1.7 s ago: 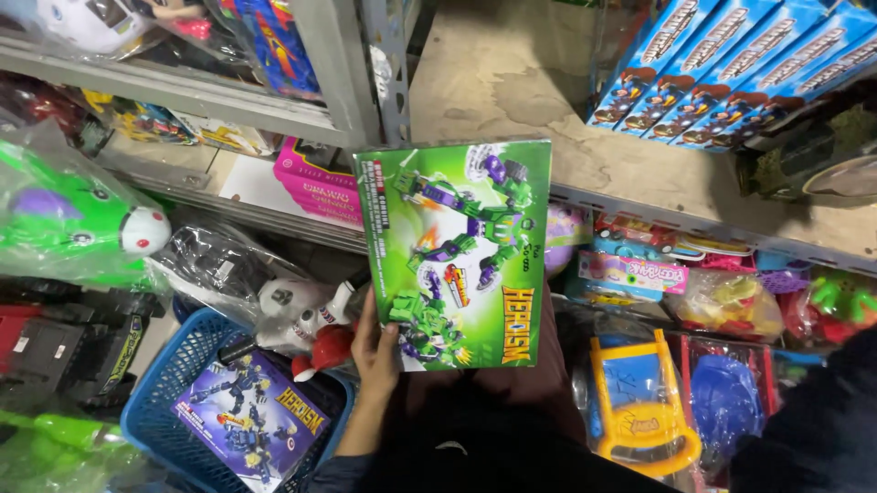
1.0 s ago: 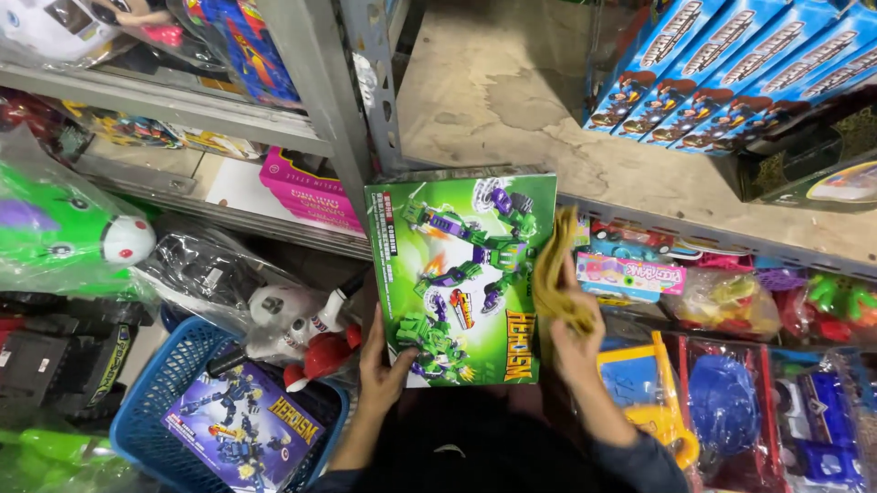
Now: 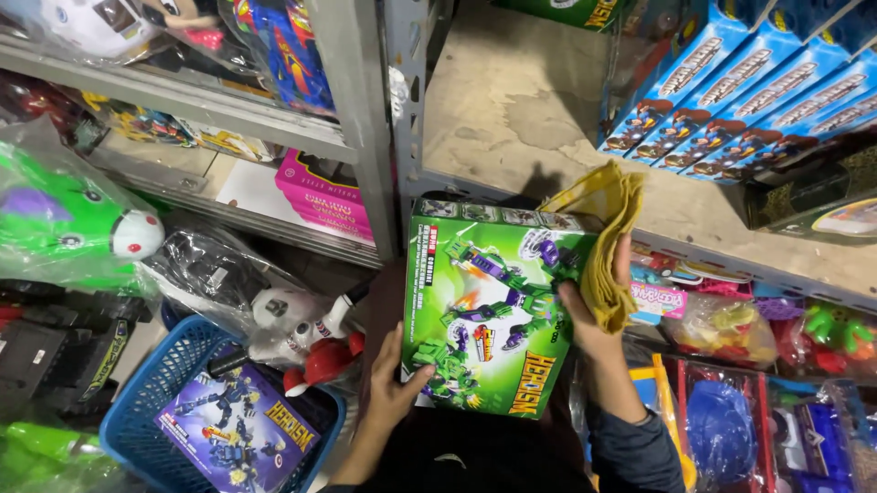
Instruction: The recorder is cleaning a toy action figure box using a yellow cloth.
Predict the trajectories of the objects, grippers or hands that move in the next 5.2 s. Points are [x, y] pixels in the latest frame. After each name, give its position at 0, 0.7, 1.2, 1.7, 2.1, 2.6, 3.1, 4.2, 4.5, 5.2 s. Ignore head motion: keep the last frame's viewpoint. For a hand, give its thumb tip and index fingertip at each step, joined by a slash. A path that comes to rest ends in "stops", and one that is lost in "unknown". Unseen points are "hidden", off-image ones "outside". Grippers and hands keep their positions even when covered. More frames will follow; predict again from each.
green Heroism toy box: [495, 311] [481, 310] [480, 310] [483, 312] [474, 310] [473, 308] [469, 301] [475, 310] [461, 309] [493, 318]
folded yellow cloth: [607, 240] [562, 319] [562, 318] [562, 323] [552, 326] [549, 331] [543, 333] [566, 295] [538, 342] [603, 259]
left hand: [431, 366]/[402, 322] [424, 364]/[393, 324] [425, 366]/[395, 325] [426, 370]/[396, 328] [421, 369]/[389, 327] [422, 364]/[390, 324] [418, 359]/[385, 321] [414, 367]/[383, 326] [412, 367]/[379, 328] [429, 372]/[399, 331]
right hand: [557, 291]/[623, 241] [538, 343]/[580, 296] [539, 346]/[584, 298] [542, 351]/[583, 308] [533, 348]/[576, 301] [530, 361]/[567, 310] [529, 359]/[567, 310] [541, 327]/[562, 292] [524, 369]/[551, 322] [565, 304]/[622, 255]

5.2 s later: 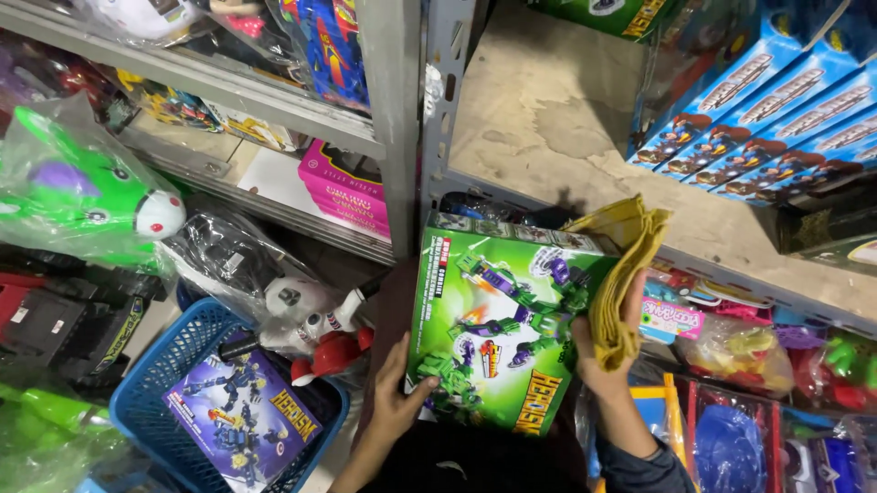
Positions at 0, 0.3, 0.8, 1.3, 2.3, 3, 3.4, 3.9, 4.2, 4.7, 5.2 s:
green Heroism toy box: [503, 326] [485, 313] [494, 321] [491, 302] [502, 302] [472, 281] [513, 301] [493, 302] [507, 315] stops
folded yellow cloth: [621, 274] [571, 321] [596, 308] [585, 323] [580, 372] [584, 370] [671, 329] [616, 305] [671, 284] [676, 284] [666, 280]
left hand: [435, 376]/[407, 333] [423, 366]/[394, 326] [425, 372]/[398, 329] [424, 356]/[394, 315] [432, 365]/[404, 322] [422, 349]/[380, 306] [422, 325]/[343, 255] [416, 319]/[368, 277] [436, 337]/[392, 291] [441, 326]/[397, 275] [440, 325]/[393, 272]
right hand: [578, 318]/[641, 271] [546, 354]/[587, 310] [560, 337]/[589, 309] [559, 352]/[605, 312] [550, 377]/[578, 343] [544, 384]/[578, 337] [675, 333]/[679, 294] [588, 338]/[624, 313] [626, 326]/[688, 298] [627, 334]/[684, 307] [624, 334]/[669, 313]

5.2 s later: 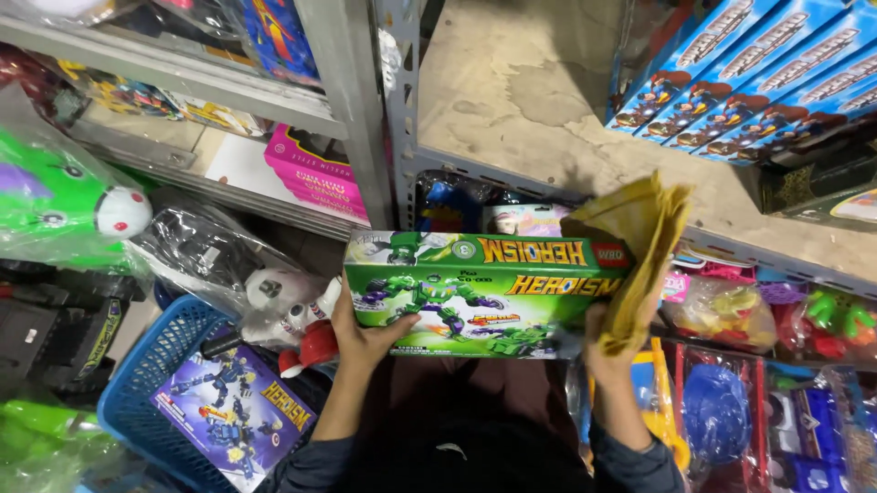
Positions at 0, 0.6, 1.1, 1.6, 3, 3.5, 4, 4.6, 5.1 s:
green Heroism toy box: [485, 293] [481, 291] [477, 293] [475, 295] [475, 307] [479, 311] [505, 268] [517, 269] [517, 271]
folded yellow cloth: [641, 253] [590, 339] [585, 344] [585, 343] [584, 358] [603, 325] [695, 279] [607, 227] [608, 280]
left hand: [418, 315]/[365, 265] [414, 314]/[350, 261] [408, 313]/[346, 259] [406, 314]/[348, 258] [406, 323]/[351, 265] [403, 322]/[349, 265] [401, 312]/[333, 279] [434, 320]/[378, 264] [439, 316]/[386, 265]
right hand: [603, 310]/[645, 287] [565, 339]/[623, 306] [560, 347]/[616, 315] [563, 351]/[614, 313] [564, 363]/[616, 323] [568, 349]/[626, 309] [620, 315]/[678, 256] [547, 296]/[564, 268] [559, 314]/[558, 299]

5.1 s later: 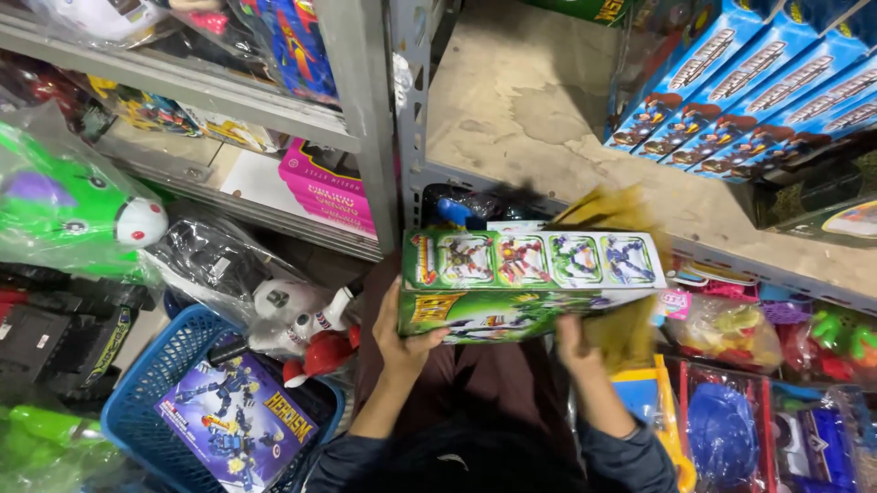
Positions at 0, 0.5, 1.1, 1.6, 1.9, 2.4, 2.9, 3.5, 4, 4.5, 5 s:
green Heroism toy box: [528, 283] [519, 286] [499, 268] [505, 279] [467, 270] [454, 323] [490, 296] [490, 301] [486, 296] [508, 330] [487, 331]
folded yellow cloth: [619, 294] [614, 313] [589, 338] [589, 345] [605, 308] [572, 323] [621, 320] [625, 317] [626, 279] [632, 259] [590, 260]
left hand: [450, 327]/[399, 275] [452, 326]/[424, 285] [448, 321]/[422, 291] [450, 326]/[423, 291] [415, 321]/[347, 276] [429, 351]/[390, 294] [419, 320]/[380, 287] [417, 322]/[380, 289] [414, 306]/[377, 271] [394, 323]/[368, 295] [351, 330]/[369, 301]
right hand: [570, 328]/[568, 312] [560, 325]/[564, 301] [549, 329]/[584, 294] [544, 332]/[566, 304] [573, 338]/[604, 288] [596, 356]/[556, 314] [594, 325]/[592, 325] [586, 338]/[595, 322] [591, 319]/[594, 316] [604, 322]/[603, 307] [581, 302]/[585, 267]

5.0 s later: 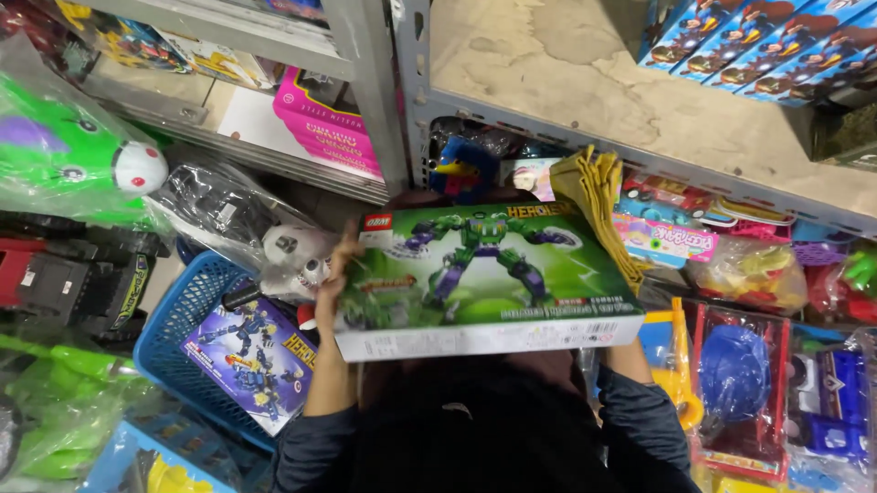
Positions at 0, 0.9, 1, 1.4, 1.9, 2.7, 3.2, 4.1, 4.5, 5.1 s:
green Heroism toy box: [485, 279] [463, 293] [463, 292] [463, 290] [469, 289] [472, 294] [469, 289] stops
folded yellow cloth: [596, 203] [501, 295] [537, 251] [509, 257] [543, 220] [486, 228] [386, 259] [445, 281] [441, 339] [467, 333]
left hand: [341, 281]/[360, 250] [372, 282]/[351, 231] [375, 283]/[351, 231] [377, 284]/[353, 233] [369, 283]/[353, 234] [379, 295]/[360, 237] [313, 292]/[354, 244] [317, 274]/[357, 231] [360, 274]/[350, 233] [363, 277]/[351, 238]
right hand: [584, 247]/[590, 210] [510, 332]/[465, 295] [513, 309]/[489, 251] [495, 306]/[465, 263] [493, 278]/[475, 235] [445, 296]/[418, 255] [403, 314]/[347, 276] [430, 338]/[383, 307] [459, 379]/[408, 379] [477, 368]/[441, 352]

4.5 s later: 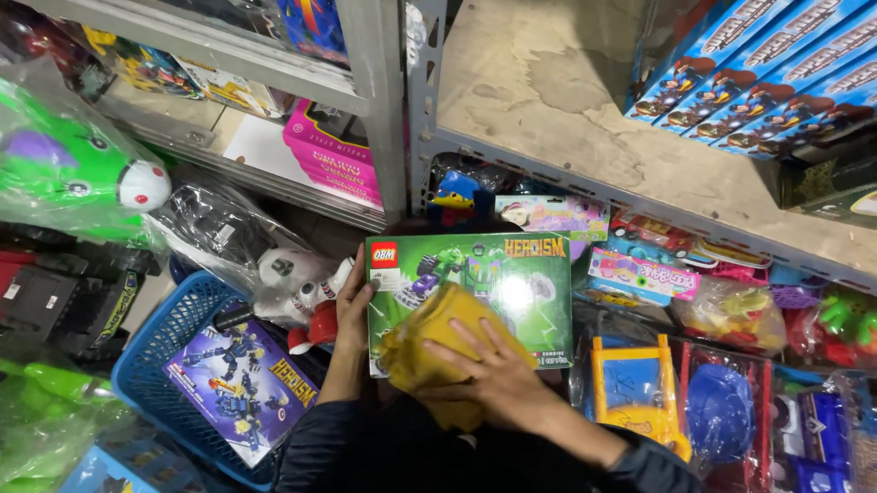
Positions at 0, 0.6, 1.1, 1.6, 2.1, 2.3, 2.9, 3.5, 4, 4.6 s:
folded yellow cloth: [448, 353] [474, 349] [539, 318] [541, 336] [550, 272] [501, 292] [429, 255] [455, 289] [420, 337] [445, 345]
left hand: [372, 287]/[364, 248] [374, 291]/[365, 253] [396, 307]/[375, 255] [387, 306]/[367, 259] [389, 308]/[368, 259] [388, 307]/[367, 258] [362, 286]/[364, 265] [338, 293]/[360, 260] [347, 295]/[364, 257] [380, 298]/[366, 256]
right hand: [465, 394]/[415, 391] [483, 383]/[448, 365] [510, 369]/[487, 331] [529, 378]/[501, 333] [513, 322]/[501, 280] [492, 331]/[462, 290] [431, 298]/[387, 258] [448, 347]/[396, 316] [444, 369]/[394, 354] [463, 389]/[419, 386]

